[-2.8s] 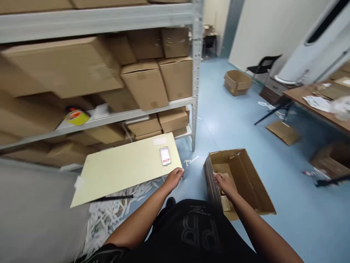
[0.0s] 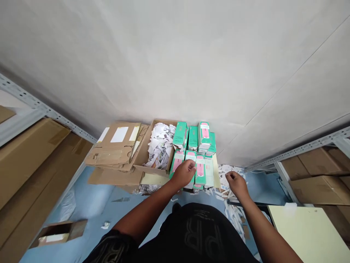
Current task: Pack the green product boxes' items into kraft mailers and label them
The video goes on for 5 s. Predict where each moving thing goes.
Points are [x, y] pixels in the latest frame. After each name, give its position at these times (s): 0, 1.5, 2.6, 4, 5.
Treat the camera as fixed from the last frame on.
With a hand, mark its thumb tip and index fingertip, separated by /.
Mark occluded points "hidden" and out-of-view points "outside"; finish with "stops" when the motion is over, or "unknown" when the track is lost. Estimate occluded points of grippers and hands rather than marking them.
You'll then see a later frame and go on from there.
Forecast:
green product box: [204, 135] [261, 191] outside outside outside
left hand: [197, 167]/[197, 165] [271, 212]/[262, 182] [342, 260]/[328, 237] outside outside
right hand: [228, 175]/[227, 177] [287, 203]/[272, 192] outside outside outside

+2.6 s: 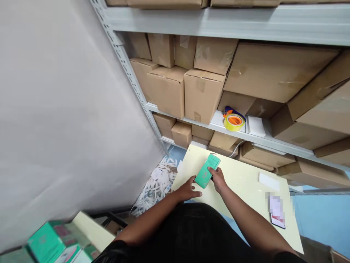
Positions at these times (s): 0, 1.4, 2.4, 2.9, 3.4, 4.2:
green product box: [207, 171] [208, 163] stops
left hand: [201, 195]/[197, 177] [206, 163]/[210, 155] [203, 160]/[207, 155] [204, 164]/[207, 160] [200, 160]/[206, 156] [205, 161]/[204, 159]
right hand: [209, 167]/[211, 168] [209, 170]/[212, 167] [213, 166]/[210, 168] [211, 166]/[212, 160] [213, 167]/[215, 159] [213, 167]/[210, 163]

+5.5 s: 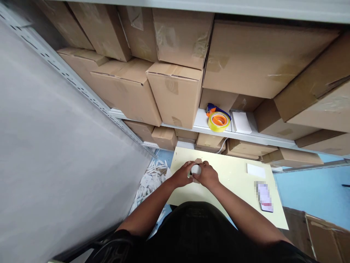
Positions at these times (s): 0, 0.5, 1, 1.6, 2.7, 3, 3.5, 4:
white cylindrical bottle: [196, 170] [195, 169] [196, 168] [214, 165] [196, 174] [201, 184] [225, 182] [228, 180]
left hand: [191, 180]/[196, 162] [191, 179]/[196, 162] [192, 178]/[197, 163] [196, 173]/[187, 152] [200, 179]/[196, 161] [201, 177]/[204, 167] [227, 179]/[223, 168] [238, 187]/[227, 173]
right hand: [194, 175]/[198, 167] [193, 174]/[198, 167] [195, 174]/[199, 163] [232, 164]/[229, 159] [191, 189]/[202, 176] [201, 194]/[199, 183] [226, 196]/[219, 184] [227, 195]/[226, 177]

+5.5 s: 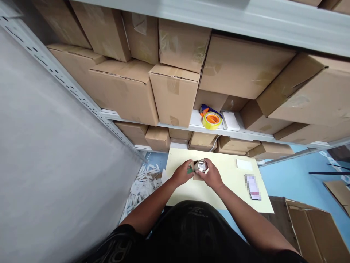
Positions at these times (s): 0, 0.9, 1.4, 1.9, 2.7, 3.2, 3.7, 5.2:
green product box: [195, 170] [198, 171] [197, 169] [195, 167] [183, 154] stops
tape dispenser with yellow roll: [211, 119] [211, 119] [211, 119] [211, 119] [211, 119] [209, 120] [229, 152] [235, 190]
left hand: [193, 174]/[193, 160] [193, 176]/[198, 169] [192, 173]/[197, 164] [193, 170]/[191, 160] [179, 159]/[175, 152] [164, 179]/[165, 177] [168, 184]/[170, 182] [184, 232]/[185, 224]
right hand: [198, 170]/[204, 158] [206, 173]/[206, 163] [202, 176]/[199, 168] [199, 167]/[199, 170] [206, 138]/[207, 135] [213, 120]/[215, 118] [232, 152]/[233, 152] unknown

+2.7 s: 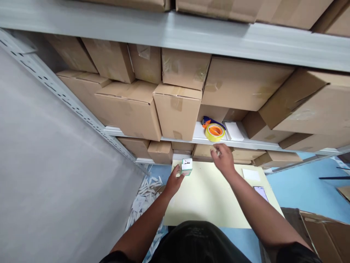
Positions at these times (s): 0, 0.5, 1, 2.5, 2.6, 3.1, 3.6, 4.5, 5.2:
tape dispenser with yellow roll: [214, 130] [213, 131] [235, 164] [235, 192] stops
left hand: [184, 173]/[179, 165] [169, 196]/[170, 193] [174, 201]/[175, 199] [195, 260]/[195, 250] outside outside unknown
right hand: [212, 151]/[212, 148] [216, 131]/[218, 129] [239, 164]/[240, 163] unknown

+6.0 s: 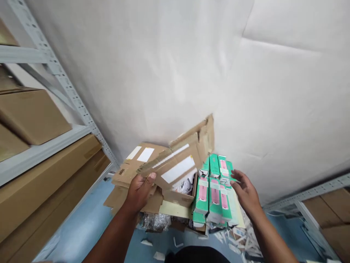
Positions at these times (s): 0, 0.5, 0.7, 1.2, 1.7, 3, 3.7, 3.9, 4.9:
foldable kraft mailer box: [176, 164] [271, 220] outside outside outside outside outside outside outside
left hand: [155, 172]/[159, 166] [248, 215]/[242, 196] [317, 258]/[293, 224] outside outside outside outside outside outside
right hand: [231, 181]/[232, 172] [327, 237]/[318, 223] outside outside unknown

